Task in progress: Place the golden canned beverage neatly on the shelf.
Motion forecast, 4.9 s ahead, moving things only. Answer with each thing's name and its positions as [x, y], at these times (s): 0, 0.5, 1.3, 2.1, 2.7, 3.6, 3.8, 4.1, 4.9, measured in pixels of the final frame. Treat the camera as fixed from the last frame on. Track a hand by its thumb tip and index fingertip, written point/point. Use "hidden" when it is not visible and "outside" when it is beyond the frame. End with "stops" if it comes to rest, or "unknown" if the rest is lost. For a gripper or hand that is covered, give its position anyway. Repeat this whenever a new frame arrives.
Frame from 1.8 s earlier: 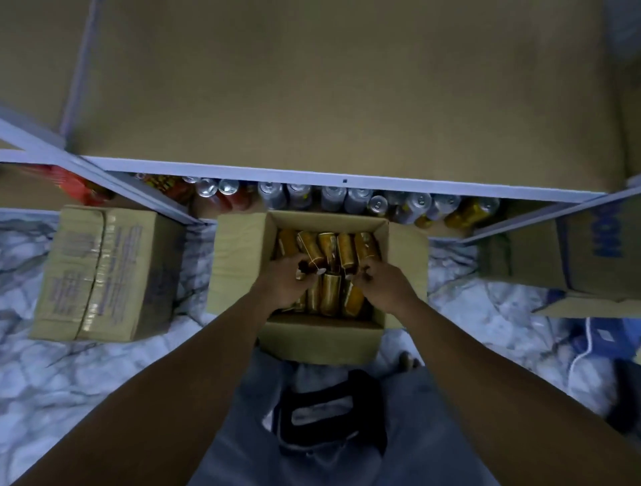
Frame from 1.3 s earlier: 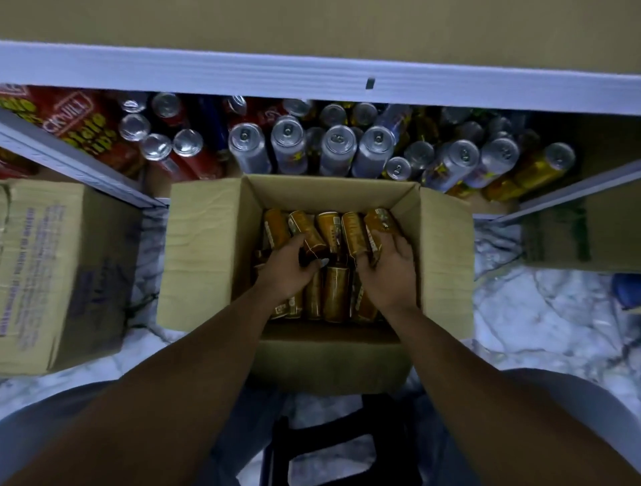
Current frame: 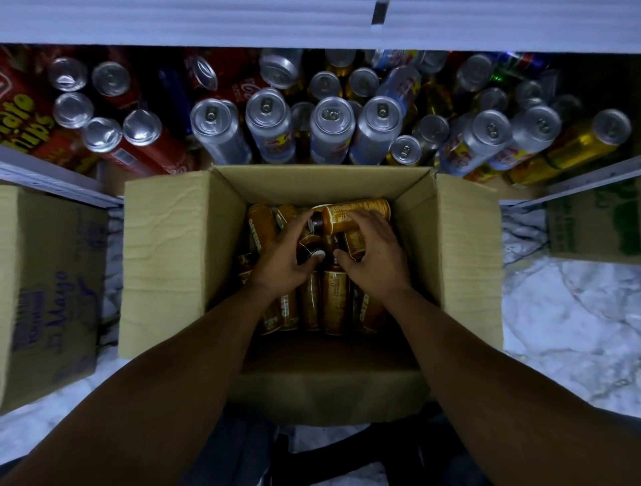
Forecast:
golden Oatside bottle: [296, 228] [294, 231] [288, 224] [279, 227] hidden hidden hidden hidden hidden
golden Oatside bottle: [351, 215] [340, 219] [352, 211] [367, 220] hidden hidden hidden hidden hidden
left hand: [323, 254]/[308, 207] [322, 254]/[302, 205] [298, 210]/[300, 197] [298, 224]/[273, 182] unknown
right hand: [338, 251]/[351, 212] [339, 234]/[334, 190] [347, 224]/[357, 178] [345, 216]/[381, 148] unknown

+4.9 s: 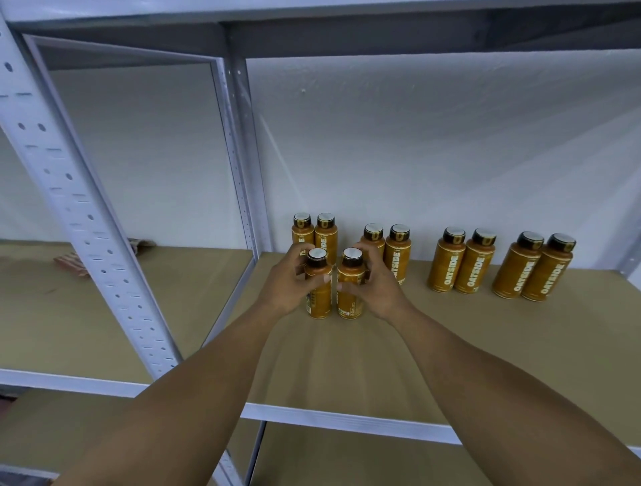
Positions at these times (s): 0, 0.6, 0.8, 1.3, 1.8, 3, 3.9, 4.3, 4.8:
golden Oatside bottle: [319, 285] [320, 286] [325, 287] [326, 287] [332, 288] stops
golden Oatside bottle: [351, 285] [348, 286] [352, 287] [353, 286] [359, 287] [359, 287] [363, 287] stops
left hand: [330, 277]/[317, 247] [325, 255]/[325, 248] [336, 257]/[322, 253] [325, 252]/[331, 243] [342, 258]/[329, 255] [335, 254]/[338, 242] [342, 256]/[343, 252] stops
right hand: [337, 287]/[352, 247] [344, 258]/[341, 249] [343, 259]/[353, 253] [359, 255]/[347, 244] [352, 260]/[363, 251] [359, 256]/[352, 242] stops

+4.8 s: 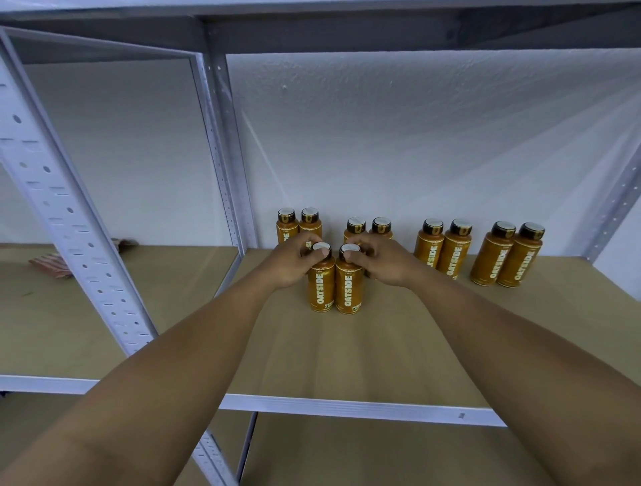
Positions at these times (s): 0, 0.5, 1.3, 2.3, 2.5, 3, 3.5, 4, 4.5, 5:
golden Oatside bottle: hidden hidden outside outside outside outside outside outside outside [500, 470]
left hand: [328, 248]/[325, 244] [318, 290]/[305, 281] [393, 457]/[384, 433] outside outside outside outside outside outside [474, 447]/[454, 368]
right hand: [343, 252]/[344, 243] [357, 291]/[374, 267] [441, 456]/[436, 442] outside outside outside outside outside outside [508, 434]/[521, 366]

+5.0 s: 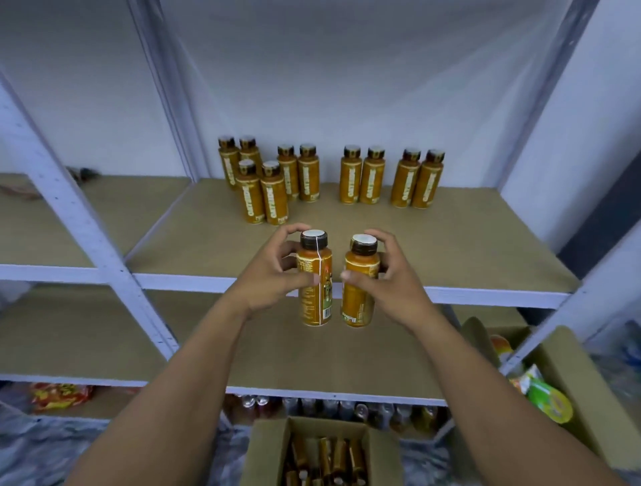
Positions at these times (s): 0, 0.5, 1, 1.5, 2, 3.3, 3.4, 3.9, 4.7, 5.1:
golden Oatside bottle: [314, 279] [296, 212] [318, 199] [320, 194] stops
golden Oatside bottle: [360, 282] [321, 206] [351, 190] [352, 184] [347, 187] stops
left hand: [319, 282]/[313, 232] [308, 218]/[303, 171] [322, 206]/[318, 165] [322, 202]/[319, 165] [324, 194]/[320, 161] [326, 166]/[328, 162] [328, 166]/[325, 166] [326, 163]/[325, 149] [332, 170]/[327, 165] [328, 167]/[330, 159]
right hand: [342, 272]/[362, 231] [323, 209]/[347, 173] [338, 195]/[356, 162] [333, 193]/[356, 163] [329, 195]/[354, 164] [342, 169]/[339, 162] [340, 169]/[343, 164] [348, 159]/[347, 147] [345, 167]/[345, 159] [350, 168]/[338, 158]

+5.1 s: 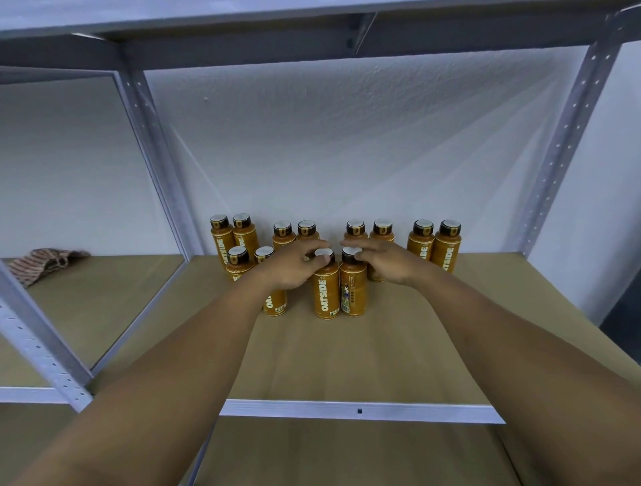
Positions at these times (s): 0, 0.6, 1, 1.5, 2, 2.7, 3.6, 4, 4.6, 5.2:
left hand: [329, 254]/[331, 242] [329, 254]/[333, 245] [328, 254]/[331, 243] [328, 254]/[329, 241] [328, 253]/[328, 240] [328, 282]/[306, 253] [325, 462]/[318, 414] outside outside outside
right hand: [354, 253]/[340, 240] [343, 255]/[349, 244] [352, 255]/[343, 240] [348, 256]/[346, 243] [347, 256]/[347, 243] [353, 272]/[365, 249] [347, 464]/[354, 419] outside outside outside

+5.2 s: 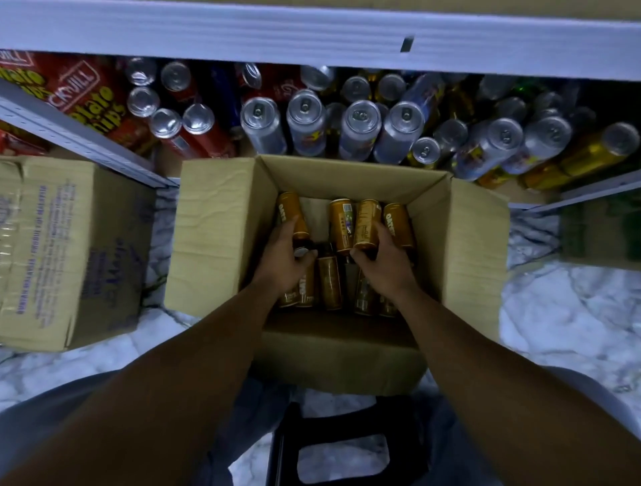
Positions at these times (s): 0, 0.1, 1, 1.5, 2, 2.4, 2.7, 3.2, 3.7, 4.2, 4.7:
golden Oatside bottle: [293, 217] [294, 218] [303, 220] [312, 211] [310, 212] [318, 220] [324, 225] hidden hidden hidden hidden
golden Oatside bottle: [368, 225] [367, 224] [367, 219] [370, 205] [371, 204] [385, 227] [409, 244] hidden hidden hidden hidden
left hand: [314, 251]/[295, 211] [315, 252]/[296, 210] [316, 238]/[295, 199] [323, 213]/[305, 193] [322, 223]/[304, 195] [331, 221]/[312, 178] [344, 223]/[327, 172] unknown
right hand: [354, 250]/[376, 217] [352, 252]/[375, 218] [354, 247]/[377, 207] [360, 215]/[381, 192] [362, 219]/[381, 191] [367, 220]/[392, 182] [374, 226]/[400, 181] unknown

